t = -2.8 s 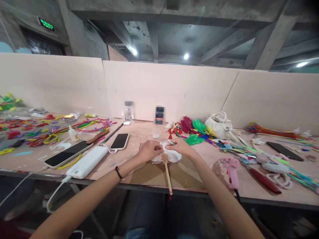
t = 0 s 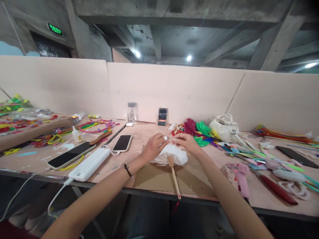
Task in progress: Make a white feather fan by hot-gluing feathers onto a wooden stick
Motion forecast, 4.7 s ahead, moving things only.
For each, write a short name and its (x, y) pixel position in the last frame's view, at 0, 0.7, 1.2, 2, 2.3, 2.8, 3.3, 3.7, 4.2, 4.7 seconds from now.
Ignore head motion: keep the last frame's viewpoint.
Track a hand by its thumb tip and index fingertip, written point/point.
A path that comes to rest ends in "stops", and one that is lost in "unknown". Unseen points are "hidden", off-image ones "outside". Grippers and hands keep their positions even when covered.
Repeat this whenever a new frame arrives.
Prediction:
pink hot glue gun: (242, 177) (242, 177) (242, 177) (237, 171) (214, 188) (210, 190) (210, 192) (210, 192) (210, 192) (215, 189)
mint green tweezers: hidden hidden hidden (165, 165) (170, 179) (172, 182) (173, 183) (173, 183) (170, 183) (166, 180)
left hand: (169, 142)/(170, 142) (169, 144)/(166, 148) (168, 140)/(167, 146) (173, 151)/(174, 159) (174, 165)/(177, 169) (176, 168)/(179, 175) (176, 169)/(180, 174) (176, 169)/(180, 174) (175, 168)/(177, 179) (169, 164)/(171, 170)
right hand: (172, 140)/(173, 142) (170, 142)/(172, 145) (175, 138)/(179, 144) (226, 172)/(228, 179) (209, 192)/(200, 194) (203, 197)/(194, 199) (203, 198)/(196, 202) (202, 198)/(195, 202) (201, 197)/(195, 201) (208, 194)/(199, 196)

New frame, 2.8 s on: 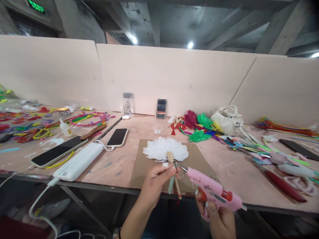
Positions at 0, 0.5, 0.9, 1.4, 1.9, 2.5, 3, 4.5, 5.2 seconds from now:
pink hot glue gun: (213, 191) (213, 191) (213, 191) (213, 191) (220, 189) (243, 168) (239, 169) stops
mint green tweezers: (171, 183) (172, 184) (172, 183) (169, 184) (164, 180) (147, 138) hidden hidden hidden
left hand: (175, 167)/(179, 174) (175, 168)/(180, 173) (175, 168)/(180, 173) (175, 167)/(177, 178) (168, 162)/(170, 168) (157, 139)/(148, 145) (156, 153)/(150, 157) (157, 157)/(153, 161) (158, 156)/(153, 160)
right hand: (207, 199)/(195, 199) (206, 200)/(197, 202) (205, 200)/(196, 202) (204, 198)/(196, 201) (212, 195)/(201, 196) (233, 169)/(229, 176) (228, 172)/(228, 182) (230, 173)/(226, 182) unknown

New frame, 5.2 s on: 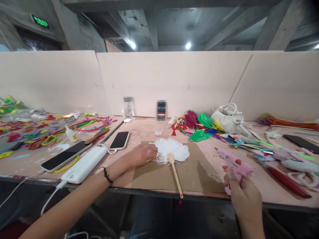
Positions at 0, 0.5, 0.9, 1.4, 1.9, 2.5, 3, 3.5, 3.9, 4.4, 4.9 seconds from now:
pink hot glue gun: (236, 166) (236, 166) (236, 166) (236, 166) (236, 166) (183, 162) stops
mint green tweezers: hidden hidden hidden hidden hidden (150, 144) (150, 149) (151, 154) (152, 159) (153, 159) (151, 153)
left hand: (159, 157)/(155, 161) (158, 157)/(155, 161) (159, 157)/(155, 159) (157, 155)/(153, 157) (157, 152)/(155, 155) (153, 144)/(152, 147) unknown

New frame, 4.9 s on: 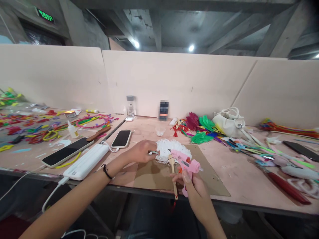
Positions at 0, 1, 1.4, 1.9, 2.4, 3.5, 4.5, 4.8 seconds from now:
pink hot glue gun: (187, 164) (189, 164) (198, 164) (202, 168) (200, 169) (199, 168) (204, 172) (201, 169)
mint green tweezers: (153, 153) (153, 148) (162, 165) (170, 184) (176, 187) (176, 185) (173, 185) (176, 187)
left hand: (156, 156)/(157, 160) (161, 153)/(160, 155) (172, 168)/(172, 170) (175, 177)/(180, 175) (175, 178)/(182, 172) (176, 178)/(181, 182) (175, 179)/(180, 179) (174, 179)/(182, 183)
right hand: (183, 172)/(175, 181) (183, 171)/(176, 180) (184, 169)/(185, 167) (183, 174)/(185, 171) (183, 173)/(184, 174) (182, 175)/(185, 169) stops

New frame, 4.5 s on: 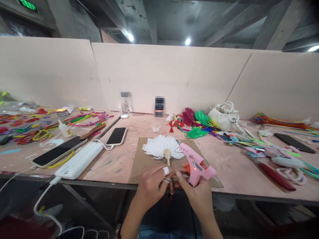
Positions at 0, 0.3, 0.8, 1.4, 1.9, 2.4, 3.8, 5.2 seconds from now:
pink hot glue gun: (197, 166) (194, 164) (195, 164) (194, 164) (204, 165) (199, 164) (199, 162) (201, 162)
mint green tweezers: (167, 180) (170, 182) (170, 183) (170, 183) (159, 176) (158, 173) hidden (169, 173)
left hand: (170, 174)/(174, 174) (168, 174)/(176, 178) (170, 175)/(174, 176) (169, 175)/(174, 179) (165, 171)/(166, 177) (171, 171)/(172, 173) (176, 176)/(177, 180) (171, 173)/(175, 176)
right hand: (177, 171)/(182, 166) (177, 169)/(181, 165) (178, 169)/(180, 167) (177, 171)/(181, 167) (184, 170)/(188, 165) (180, 171)/(183, 166) (182, 172)/(186, 166) (182, 170)/(186, 165)

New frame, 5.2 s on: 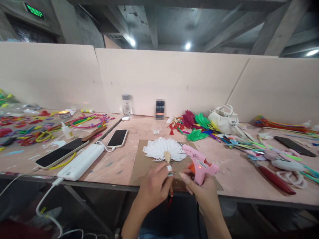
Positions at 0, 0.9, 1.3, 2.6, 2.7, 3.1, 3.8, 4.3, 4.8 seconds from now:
pink hot glue gun: (200, 164) (200, 163) (199, 163) (199, 182) (199, 182) (199, 181) (198, 181) (197, 180) (203, 174)
mint green tweezers: (169, 175) hidden hidden (161, 178) (161, 178) (161, 178) (161, 178) (159, 178) (149, 172)
left hand: (171, 175)/(175, 178) (176, 178)/(178, 179) (176, 178)/(179, 181) (165, 164)/(168, 163) (165, 164)/(168, 164) (165, 164)/(168, 163) (164, 164)/(167, 164) (164, 164)/(167, 165) (154, 156)/(155, 156)
right hand: (182, 172)/(186, 167) (183, 172)/(188, 168) (182, 173)/(186, 168) (198, 189)/(184, 194) (198, 189)/(184, 194) (196, 186)/(184, 194) (195, 187)/(186, 197) (194, 186)/(184, 192) (198, 177)/(188, 177)

